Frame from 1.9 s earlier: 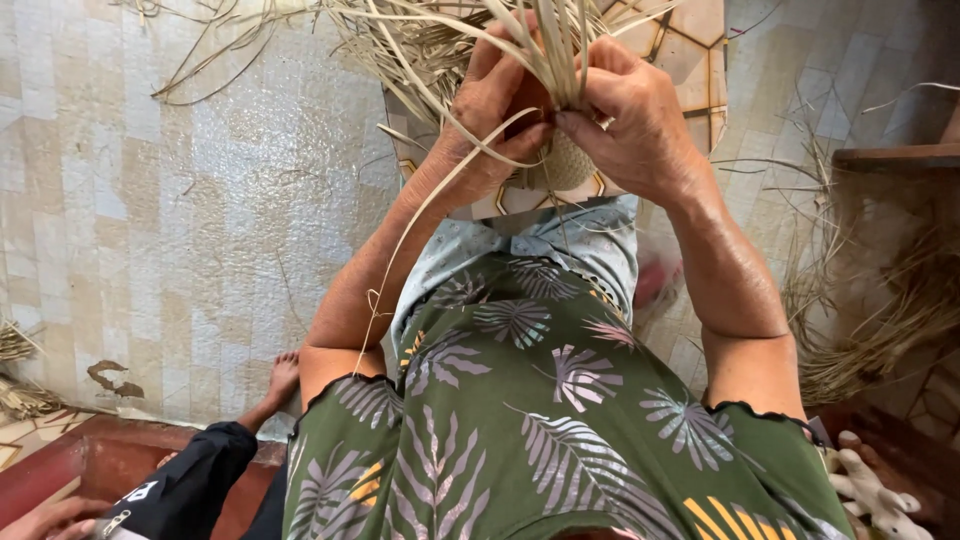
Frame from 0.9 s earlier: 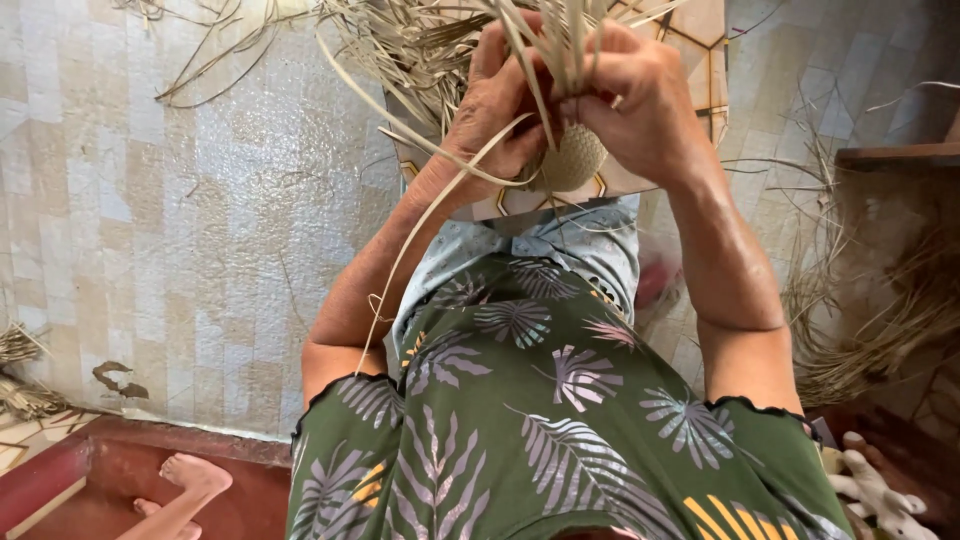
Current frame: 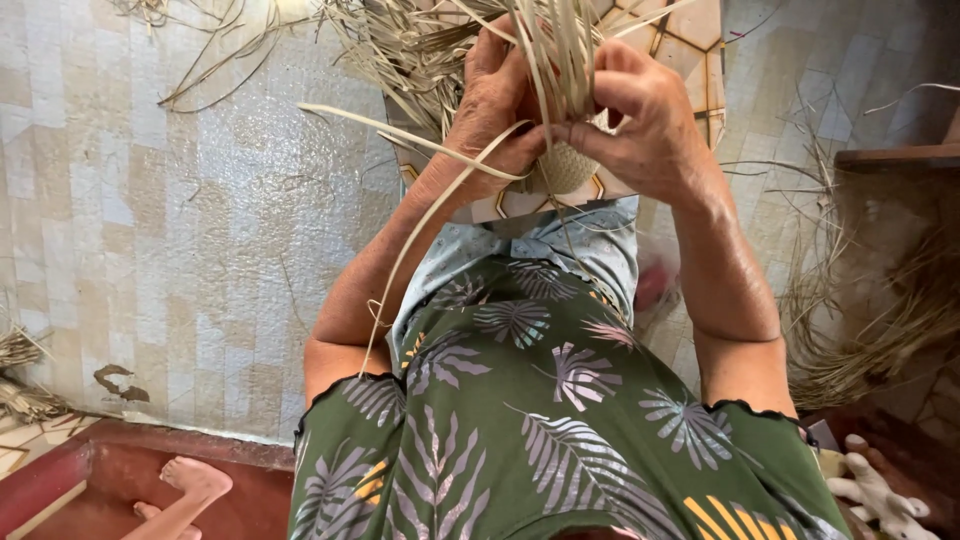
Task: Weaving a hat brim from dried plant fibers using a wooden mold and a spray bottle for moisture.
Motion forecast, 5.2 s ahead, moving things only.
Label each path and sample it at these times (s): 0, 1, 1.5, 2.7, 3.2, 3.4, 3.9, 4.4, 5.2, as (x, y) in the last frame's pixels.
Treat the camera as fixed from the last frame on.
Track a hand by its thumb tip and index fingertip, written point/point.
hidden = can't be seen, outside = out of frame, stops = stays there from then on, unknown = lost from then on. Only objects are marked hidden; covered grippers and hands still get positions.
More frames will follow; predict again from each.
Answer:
left hand: (569, 120)/(565, 34) (570, 134)/(568, 68) (586, 126)/(574, 43) (567, 128)/(564, 67) (581, 117)/(568, 55) (566, 126)/(566, 40) (571, 113)/(567, 40) (583, 108)/(569, 39) (584, 123)/(575, 48)
right hand: (550, 125)/(559, 114) (573, 97)/(565, 92) (574, 162)/(575, 141) (593, 123)/(601, 120) (586, 129)/(585, 116) (584, 138)/(587, 122) (581, 134)/(584, 115) (588, 107)/(585, 103) (569, 153)/(577, 142)

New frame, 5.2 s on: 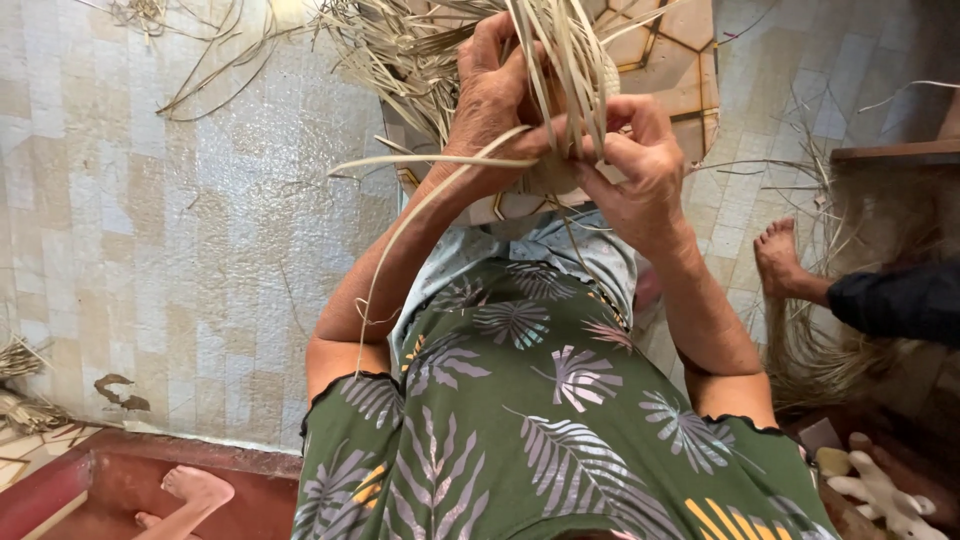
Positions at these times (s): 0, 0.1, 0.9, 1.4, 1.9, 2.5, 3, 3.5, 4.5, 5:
left hand: (579, 126)/(568, 52) (579, 136)/(565, 47) (594, 120)/(584, 50) (596, 130)/(571, 57) (588, 116)/(565, 43) (589, 123)/(579, 45) (543, 26)/(544, 42) outside unknown
right hand: (565, 156)/(573, 144) (568, 154)/(573, 140) (590, 110)/(578, 88) (594, 141)/(592, 136) (604, 84)/(598, 49) (586, 153)/(611, 114) (520, 163)/(534, 115) (544, 196)/(545, 188) (598, 217)/(572, 214) (616, 249)/(614, 253)

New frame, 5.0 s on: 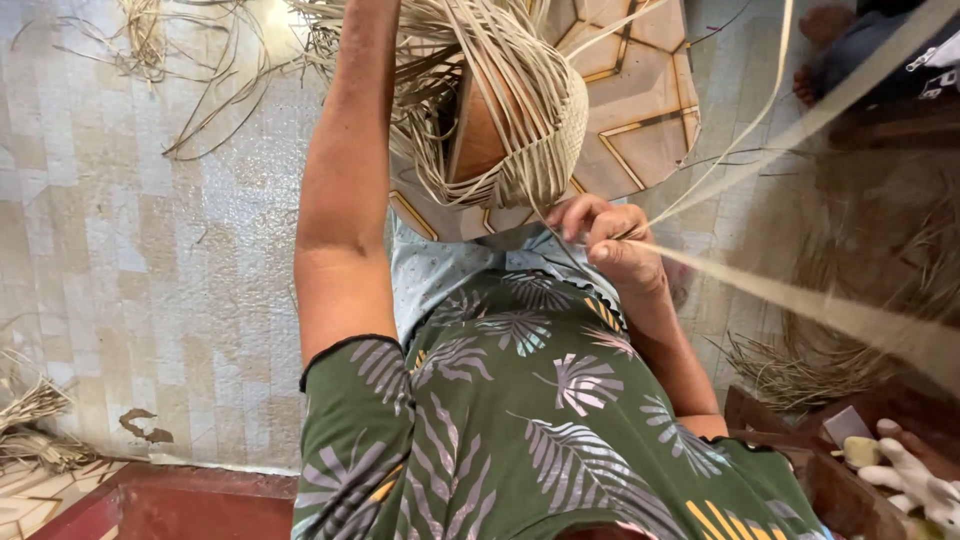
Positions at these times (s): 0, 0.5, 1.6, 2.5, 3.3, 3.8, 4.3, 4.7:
right hand: (588, 255)/(589, 259) (590, 273)/(588, 278) (562, 145)/(551, 136) (558, 133)/(566, 139) (548, 158)/(546, 144) (541, 153)/(540, 124) (538, 164)/(590, 87) (539, 162)/(570, 113)

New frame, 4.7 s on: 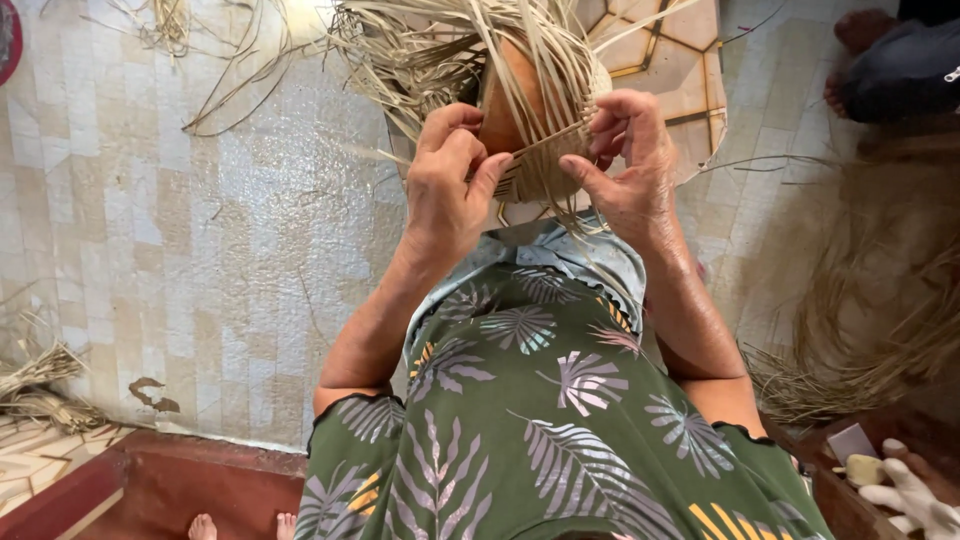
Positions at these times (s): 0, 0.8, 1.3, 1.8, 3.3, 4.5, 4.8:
left hand: (506, 152)/(477, 169) (524, 143)/(489, 164) (523, 144)/(489, 165) (519, 145)/(480, 118) (515, 147)/(508, 74) (523, 142)/(514, 66) (534, 144)/(513, 71)
right hand: (561, 155)/(597, 107) (557, 152)/(539, 140) (533, 224)/(540, 171) (542, 239)/(574, 186) (516, 138)/(525, 123) (526, 131)/(523, 129) (540, 166)/(529, 167)

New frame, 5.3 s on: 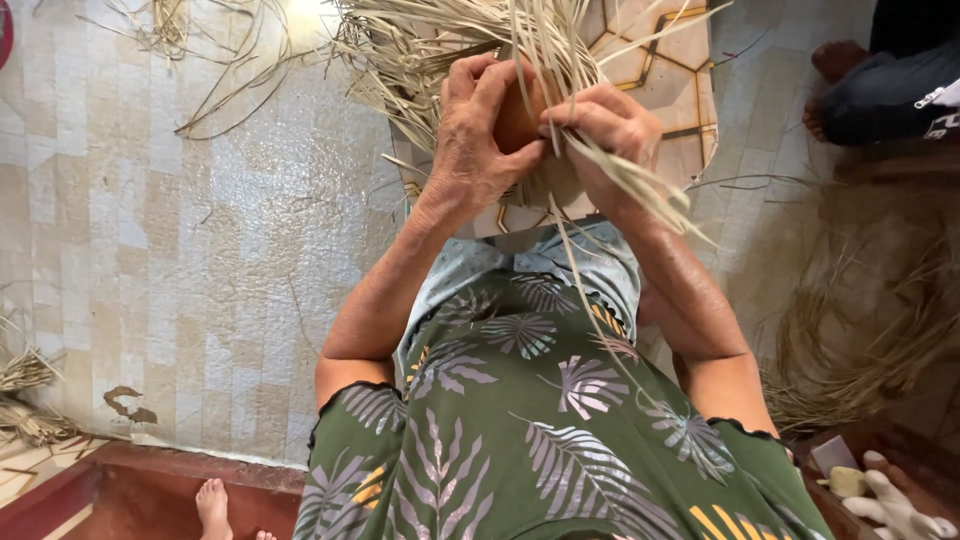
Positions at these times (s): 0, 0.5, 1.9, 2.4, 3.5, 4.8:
partly woven straw hat on wooden mold: (528, 108) (529, 107) (532, 107) (534, 106) (545, 105) (546, 102)
left hand: (539, 144)/(532, 74) (544, 144)/(533, 72) (554, 150)/(532, 80) (546, 144)/(532, 97) (560, 149)/(546, 94) (580, 142)/(547, 79)
right hand: (540, 123)/(544, 117) (559, 164)/(555, 159) (554, 131)/(559, 123) (565, 158)/(568, 147) (556, 123)/(573, 108) (591, 100)/(599, 89)

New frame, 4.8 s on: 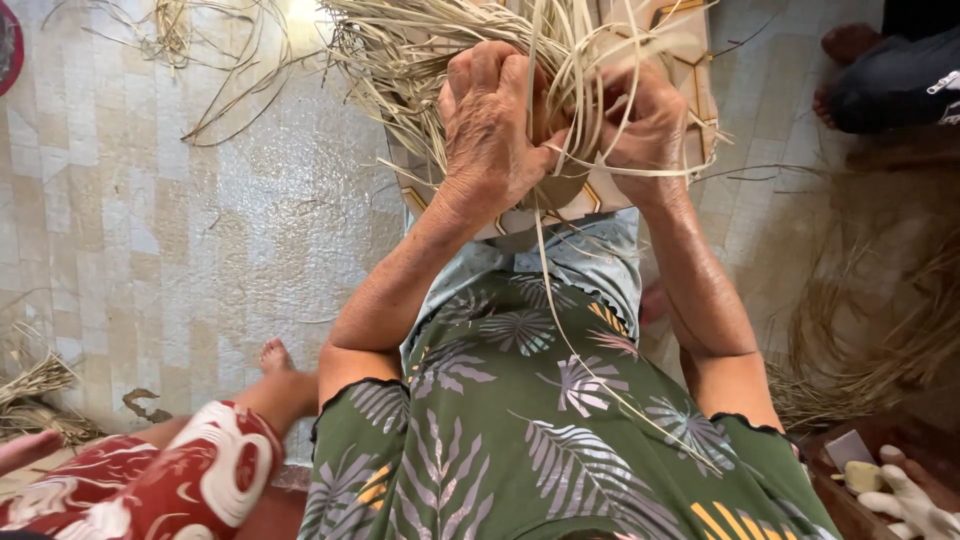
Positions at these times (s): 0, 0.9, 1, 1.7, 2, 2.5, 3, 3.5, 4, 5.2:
left hand: (569, 143)/(531, 82) (566, 145)/(530, 77) (568, 140)/(533, 84) (558, 143)/(558, 122) (561, 132)/(558, 107) (573, 134)/(554, 120) (572, 120)/(554, 119) (578, 127)/(554, 119) (560, 133)/(547, 128) (559, 126)/(543, 116)
right hand: (578, 102)/(584, 90) (576, 74)/(585, 87) (597, 82)/(598, 84) (609, 117)/(613, 112) (607, 112)/(600, 99) (582, 153)/(584, 135) (582, 196)/(558, 221) (575, 94)/(581, 101) (580, 99)/(600, 91) (607, 153)/(620, 146)

